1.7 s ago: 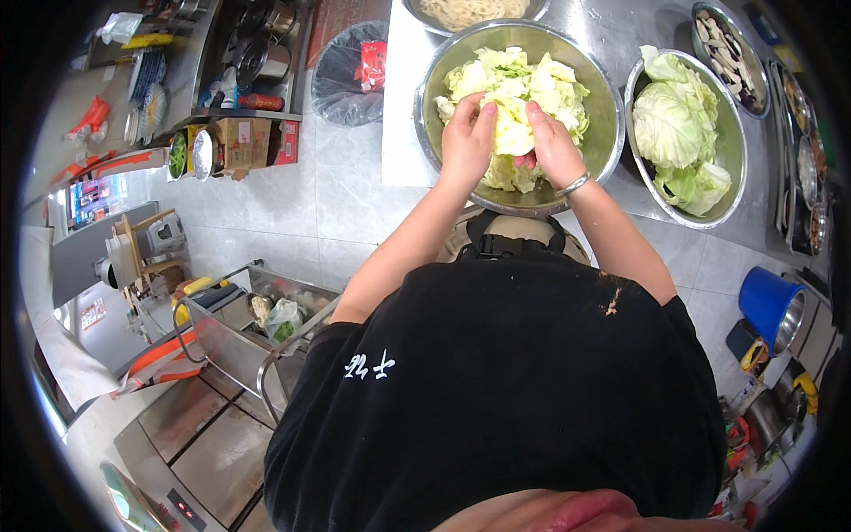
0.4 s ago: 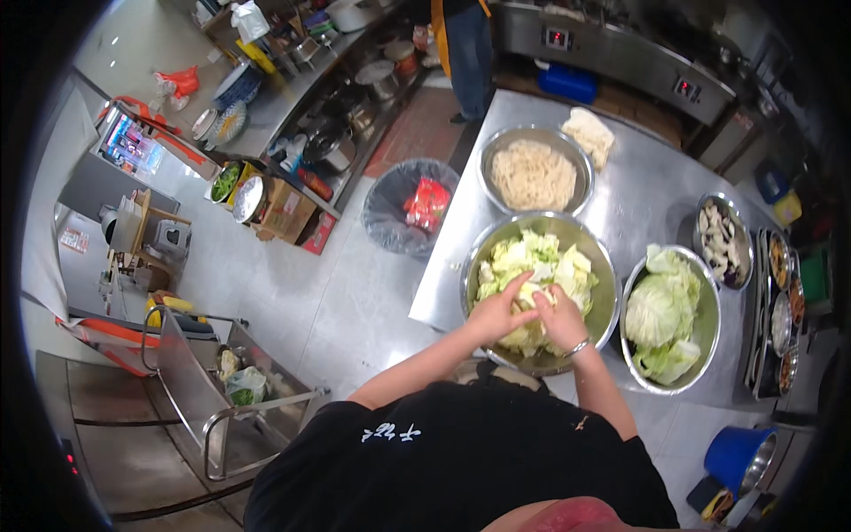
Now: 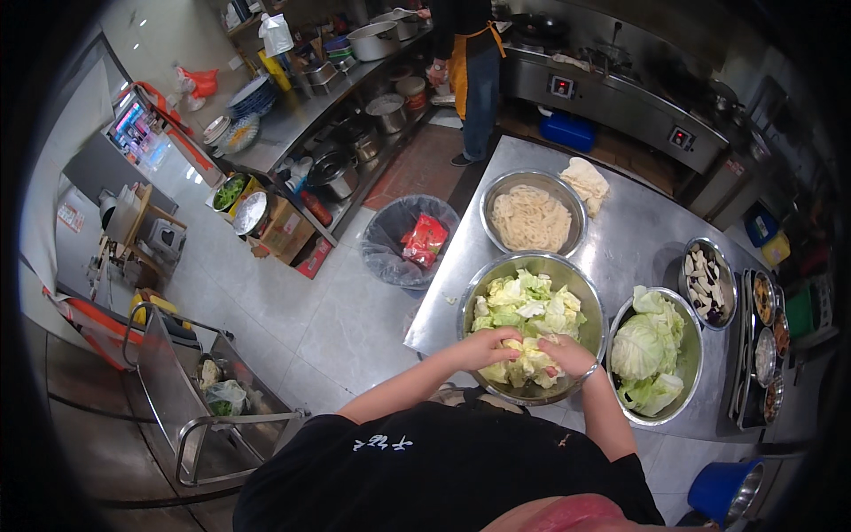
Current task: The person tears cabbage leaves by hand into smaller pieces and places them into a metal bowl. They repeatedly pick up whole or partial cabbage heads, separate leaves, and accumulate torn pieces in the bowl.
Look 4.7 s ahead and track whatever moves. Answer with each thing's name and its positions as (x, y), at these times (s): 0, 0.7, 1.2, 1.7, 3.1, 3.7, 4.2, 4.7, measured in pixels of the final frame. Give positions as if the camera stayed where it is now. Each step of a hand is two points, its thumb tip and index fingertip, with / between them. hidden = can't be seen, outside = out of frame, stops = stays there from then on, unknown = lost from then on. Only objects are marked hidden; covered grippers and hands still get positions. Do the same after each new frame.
pale cabbage leaf clump: (529, 354) (523, 343) (501, 324) (520, 337) (500, 318) (526, 332) (502, 320) (511, 325)
left hand: (517, 354)/(520, 343) (521, 348)/(516, 341) (506, 332)/(498, 318) (517, 324)/(517, 325) (505, 312)/(500, 301) (529, 324)/(523, 318) (494, 304)/(500, 309) (503, 304)/(515, 308)
right hand: (538, 341)/(530, 349) (532, 331)/(523, 342) (544, 327)/(560, 318) (527, 325)/(534, 328) (560, 312)/(559, 314) (544, 314)/(537, 318) (579, 312)/(577, 317) (517, 335)/(524, 321)

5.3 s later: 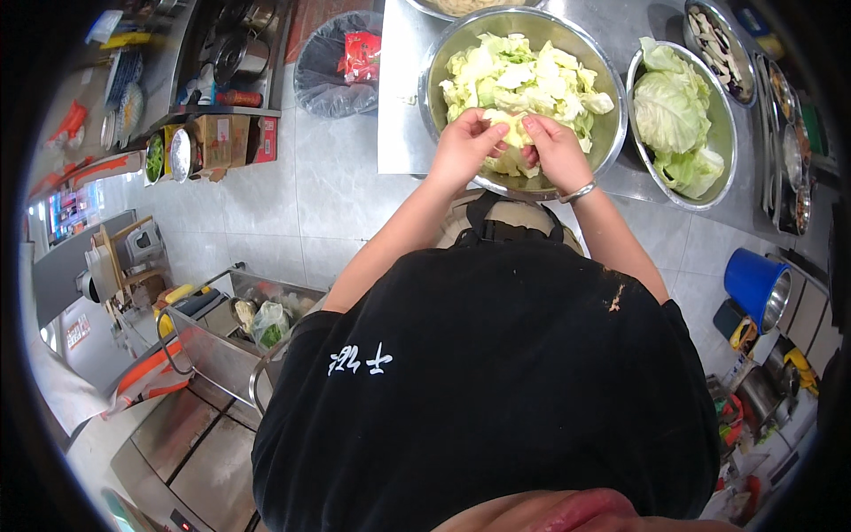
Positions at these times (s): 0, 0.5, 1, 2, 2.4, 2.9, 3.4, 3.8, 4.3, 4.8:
pale cabbage leaf clump: (513, 130) (529, 101) hidden hidden hidden hidden hidden hidden hidden hidden
partial cabbage head: (666, 112) (666, 112) (666, 112) (666, 112) (666, 112) (666, 112) (663, 113) (670, 93) (636, 84) (515, 68)
left hand: (504, 125)/(501, 123) (515, 117)/(506, 104) (493, 123)/(477, 89) (508, 129)/(501, 97) (415, 102)/(417, 89) (437, 96)/(444, 76) (475, 128)/(479, 103) (498, 130)/(498, 104) (594, 128)/(559, 70) (503, 91)/(464, 60)
right hand: (524, 120)/(515, 123) (542, 102)/(547, 93) (534, 138)/(555, 115) (559, 106)/(579, 83) (568, 160)/(573, 141) (537, 112)/(539, 84) (678, 147)/(660, 102) (675, 116)/(679, 72) (684, 88)/(650, 69) (552, 50)/(532, 60)

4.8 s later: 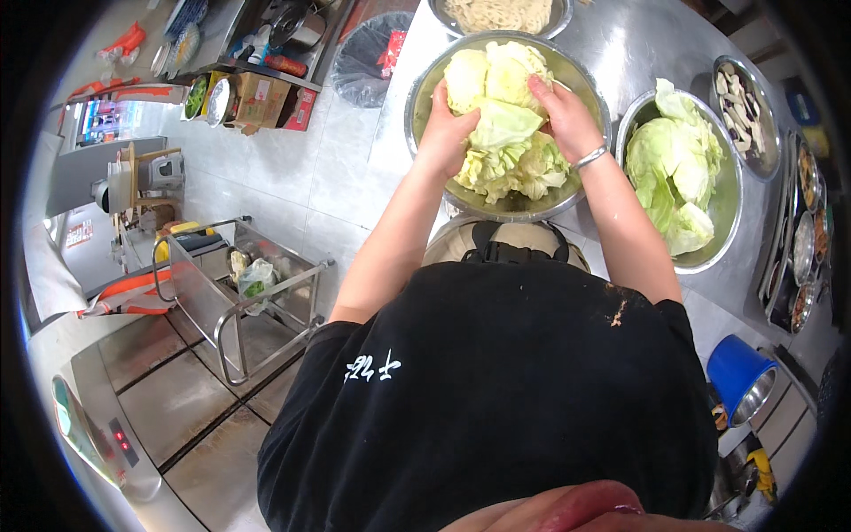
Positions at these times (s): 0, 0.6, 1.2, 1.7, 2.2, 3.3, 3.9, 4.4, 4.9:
partial cabbage head: (499, 90) (511, 97) (539, 95) (563, 89) (568, 101) stops
pale cabbage chunk: hidden hidden (450, 83) (459, 91) (506, 121) (475, 124) (505, 124) (468, 117) (476, 96)
left hand: (480, 110)/(456, 77) (503, 92)/(484, 60) (448, 71)/(438, 54) (433, 75)/(426, 58) (512, 119)/(496, 104) (483, 128)/(463, 105) (490, 110)/(493, 118) (466, 97)/(460, 96) (460, 90)/(471, 90)
right hand: (532, 77)/(521, 87) (535, 93)/(546, 72) (578, 74)/(562, 69) (545, 83)/(567, 52) (532, 100)/(531, 106) (525, 141)/(539, 117) (519, 93)/(511, 100) (529, 59)/(533, 64) (478, 97)/(492, 75)

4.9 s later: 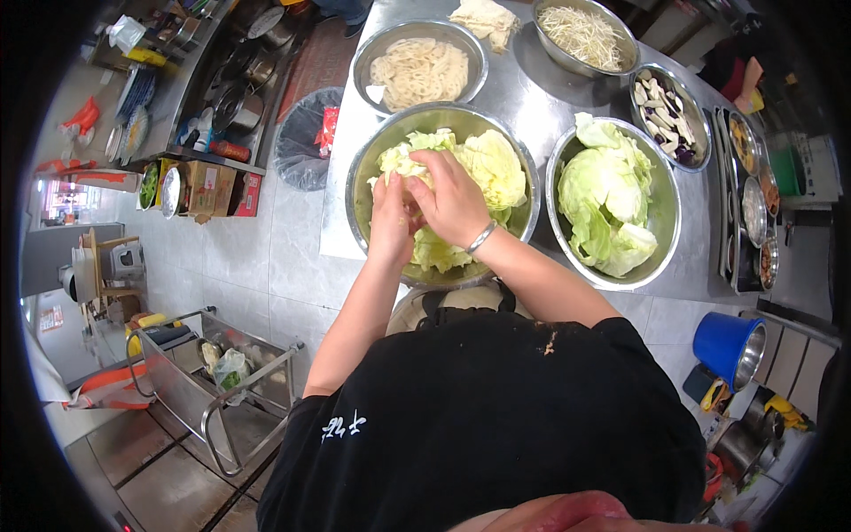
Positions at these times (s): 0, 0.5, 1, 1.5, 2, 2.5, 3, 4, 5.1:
pale cabbage chunk: (407, 178) (422, 178) (403, 170) (386, 172) (397, 173) (410, 172) hidden hidden hidden
green cabbage leaf: hidden (414, 237) (414, 237) (414, 237) (414, 237) (414, 237) (407, 216) (411, 193) (453, 185)
left hand: (392, 174)/(402, 171) (413, 179)/(401, 164) (404, 172)/(388, 161) (390, 165)/(386, 157) (390, 157)/(396, 161) (385, 151)/(403, 164) (427, 219)/(408, 190) (413, 184)/(407, 181) (419, 203)/(415, 193)
right hand: (409, 182)/(418, 156) (436, 153)/(431, 171) (410, 153)/(417, 144) (429, 120)/(447, 118) (404, 160)/(412, 165) (417, 145)/(419, 152) (430, 204)/(433, 191) (434, 195)/(438, 186) (443, 182)/(438, 192)

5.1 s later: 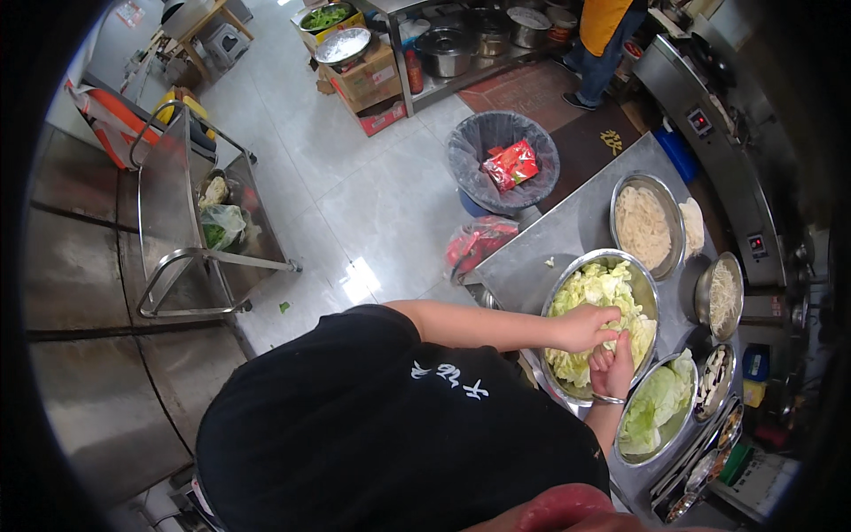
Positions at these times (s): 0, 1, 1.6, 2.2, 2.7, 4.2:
partial cabbage head: (641, 339) (641, 339) (641, 339) (637, 341) (646, 344) (620, 336)
green cabbage leaf: (613, 331) (593, 323) (593, 323) (593, 323) (593, 323) hidden
left hand: (615, 339)/(613, 327) (566, 328)/(574, 321) (671, 387)/(688, 378) (559, 429)/(576, 427) (573, 315)/(575, 310) (597, 340)/(611, 303)
right hand: (626, 334)/(616, 335) (606, 339)/(609, 334) (624, 377)/(638, 373) (625, 353)/(632, 360) (636, 364)/(650, 355) (637, 347)/(631, 331)

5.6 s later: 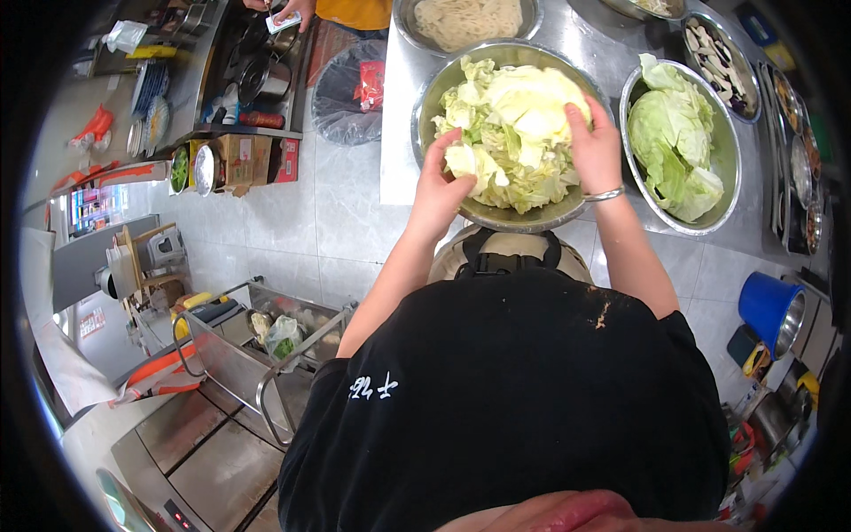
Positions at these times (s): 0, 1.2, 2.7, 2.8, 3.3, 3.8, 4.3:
partial cabbage head: (537, 102) (518, 144) (478, 131) (477, 129) (507, 135) (487, 149) (494, 145)
left hand: (473, 180)/(459, 134) (517, 149)/(498, 129) (493, 149)/(468, 122) (495, 147)/(467, 120) (519, 159)/(490, 126) (499, 166)/(473, 131) (487, 138)/(469, 126)
right hand: (564, 107)/(572, 91) (548, 100)/(532, 111) (543, 88)/(554, 61) (536, 95)/(545, 62) (514, 103)/(519, 101) (551, 75)/(561, 73) (521, 126)/(522, 98)

